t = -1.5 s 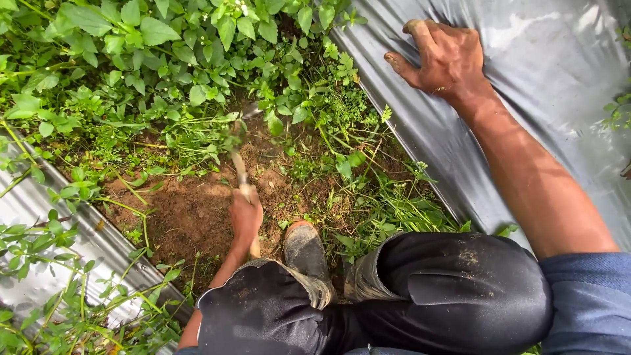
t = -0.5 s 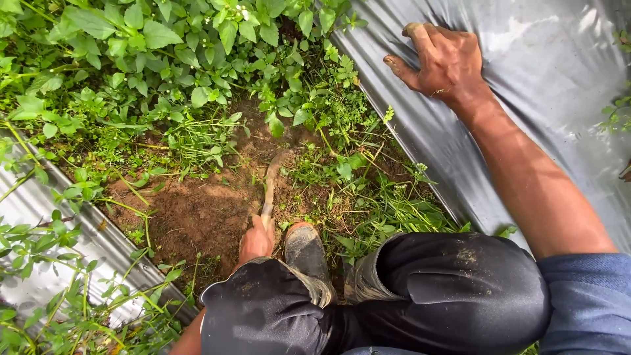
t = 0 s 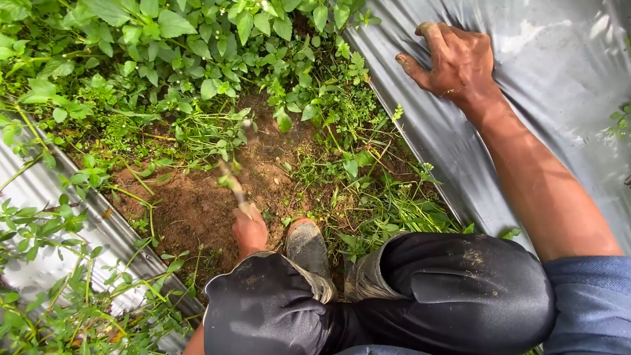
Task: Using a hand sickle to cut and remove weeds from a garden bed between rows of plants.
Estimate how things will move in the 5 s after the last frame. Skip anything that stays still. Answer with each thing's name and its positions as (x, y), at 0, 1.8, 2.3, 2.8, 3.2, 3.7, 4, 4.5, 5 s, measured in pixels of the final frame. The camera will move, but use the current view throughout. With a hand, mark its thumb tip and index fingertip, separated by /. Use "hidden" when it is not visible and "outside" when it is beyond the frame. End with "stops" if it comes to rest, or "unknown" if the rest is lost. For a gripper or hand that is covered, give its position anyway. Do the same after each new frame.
hand sickle with wooden handle: (238, 191) (289, 184) (265, 181) (243, 194) (264, 205) (254, 208) (264, 212) (253, 212) (215, 243)
pile of loose leafy weeds: (389, 209) (389, 209) (389, 209) (389, 209) (389, 209) (389, 209) (389, 209) (389, 209) (350, 200)
left hand: (257, 210)/(253, 214) (277, 204)/(273, 204) (270, 208)/(263, 208) (265, 220)/(258, 223) (271, 229)/(261, 233) (270, 232)/(260, 234) (263, 236)/(256, 239) (262, 228)/(258, 228) (222, 257)/(229, 253)
right hand: (399, 58)/(423, 28) (397, 58)/(423, 27) (399, 58)/(424, 25) (401, 58)/(425, 30) (400, 56)/(425, 32) (402, 58)/(424, 32) (399, 56)/(424, 32) (377, 74)/(392, 50) (280, 223)/(261, 228)

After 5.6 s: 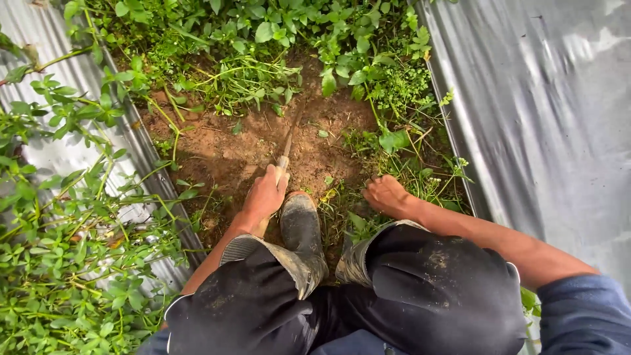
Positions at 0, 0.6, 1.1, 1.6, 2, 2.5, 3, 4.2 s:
hand sickle with wooden handle: (283, 163) (276, 160) (258, 163) (206, 170) (215, 126) (233, 154) (242, 183) (232, 72)
bunch of cut long-stemmed weeds: (251, 82) (251, 82) (251, 82) (256, 79) (241, 71) (247, 93) (303, 113) (420, 189)
pile of loose leafy weeds: (404, 202) (432, 220) (423, 176) hidden hidden hidden hidden hidden
left hand: (283, 179)/(278, 176) (277, 180)/(277, 179) (263, 180)/(261, 180) (218, 180)/(220, 180) (228, 137)/(223, 142) (237, 163)/(251, 174) (252, 191)/(251, 199) (230, 96)/(222, 102)
right hand: (371, 204)/(371, 189) (392, 217)/(396, 219) (337, 146)/(344, 154) (241, 126)/(221, 112) (262, 75)/(256, 54) (279, 98)/(272, 85) (325, 127)/(335, 121) (399, 82)/(407, 69)

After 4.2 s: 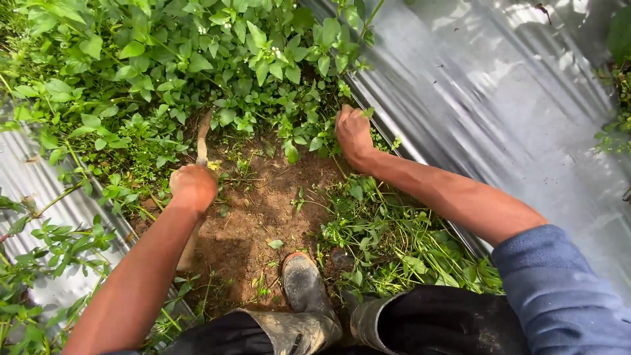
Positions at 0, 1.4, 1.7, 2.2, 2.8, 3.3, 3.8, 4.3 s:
hand sickle with wooden handle: (202, 161) (217, 173) (217, 173) (217, 174) (216, 174) (217, 175) (211, 172) (253, 199)
left hand: (204, 182)/(198, 189) (215, 204)/(217, 199) (214, 205)/(216, 199) (213, 206)/(215, 201) (213, 204)/(213, 200) (221, 199)/(220, 199) (212, 198)/(213, 199) (258, 213)/(255, 211)
right hand: (350, 131)/(354, 119) (382, 157)/(380, 147) (383, 176)/(385, 178) (375, 141)/(371, 138) (359, 150)/(365, 151) (380, 170)/(377, 157) (361, 225)/(372, 228) (320, 229)/(332, 202)

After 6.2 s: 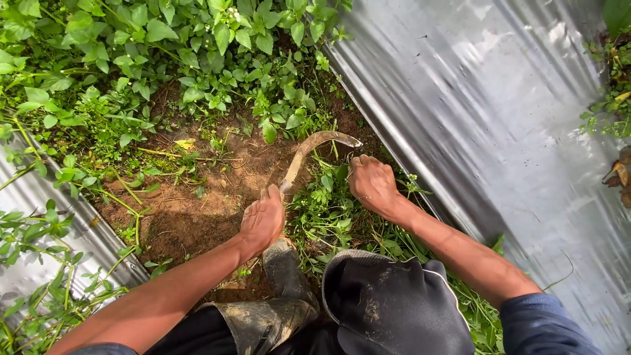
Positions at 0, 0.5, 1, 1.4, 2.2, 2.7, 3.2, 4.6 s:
hand sickle with wooden handle: (286, 185) (287, 190) (264, 203) (333, 177) (349, 167) (347, 164) (334, 164) (331, 157)
left hand: (269, 198)/(281, 204) (263, 215)/(272, 195) (260, 230)/(258, 219) (331, 189)/(333, 195) (352, 178)/(360, 182) (350, 173)/(341, 173) (339, 172)/(336, 172) (330, 154)/(329, 161)
right hand: (378, 156)/(382, 154) (366, 153)/(364, 156) (384, 205)/(387, 208) (455, 97)/(463, 87) (472, 87)/(491, 72) (477, 89)/(494, 75) (477, 89)/(494, 74) (488, 90)/(499, 74)

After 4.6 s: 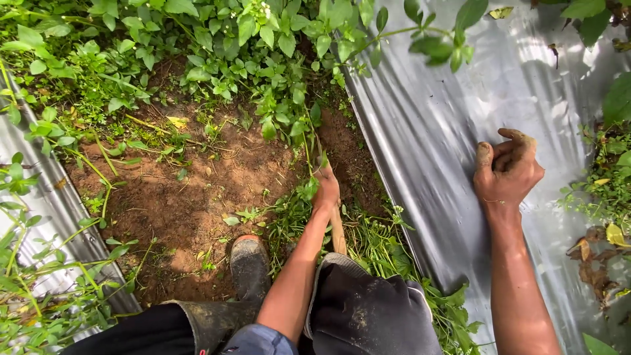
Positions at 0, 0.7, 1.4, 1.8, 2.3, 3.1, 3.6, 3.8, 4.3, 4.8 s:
hand sickle with wooden handle: (324, 168) (341, 177) (330, 167) (324, 169) (290, 157) (192, 164) (208, 164) (214, 157) (231, 164) (242, 169)
left hand: (325, 164)/(321, 170) (344, 192)/(349, 191) (332, 173)/(333, 177) (328, 171)/(324, 180) (295, 164)/(289, 172) (200, 173)/(196, 179) (215, 169)/(212, 178) (222, 162)/(221, 171) (236, 172)/(234, 176) (244, 177)/(241, 180)
right hand: (488, 144)/(502, 133) (488, 143)/(502, 135) (485, 146)/(496, 136) (486, 147)/(496, 138) (483, 146)/(495, 137) (337, 152)/(348, 131) (286, 133)/(290, 125) (300, 176)/(303, 169) (318, 225)/(318, 216) (316, 171)/(314, 164)

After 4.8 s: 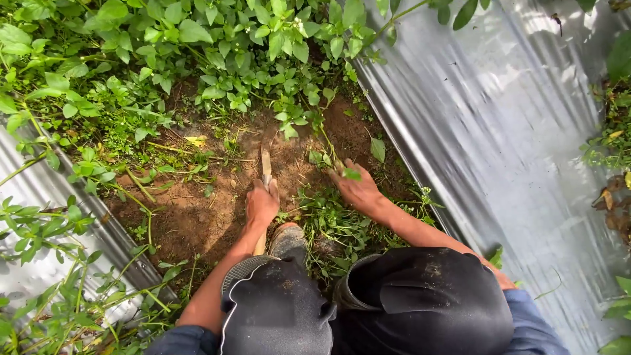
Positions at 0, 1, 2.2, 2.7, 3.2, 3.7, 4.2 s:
hand sickle with wooden handle: (267, 178) (290, 198) (174, 198) (117, 254) (152, 257) (186, 304) (175, 305)
left hand: (271, 186)/(268, 190) (293, 206)/(281, 206) (187, 197)/(181, 200) (135, 253)/(120, 259) (168, 261)/(157, 259) (200, 309)/(188, 305) (191, 301)/(192, 308)
right hand: (340, 169)/(339, 162) (348, 217)/(346, 203) (228, 184)/(238, 160) (85, 172)/(13, 161) (109, 156)/(108, 154) (118, 116)/(118, 126) (135, 146)/(138, 158)

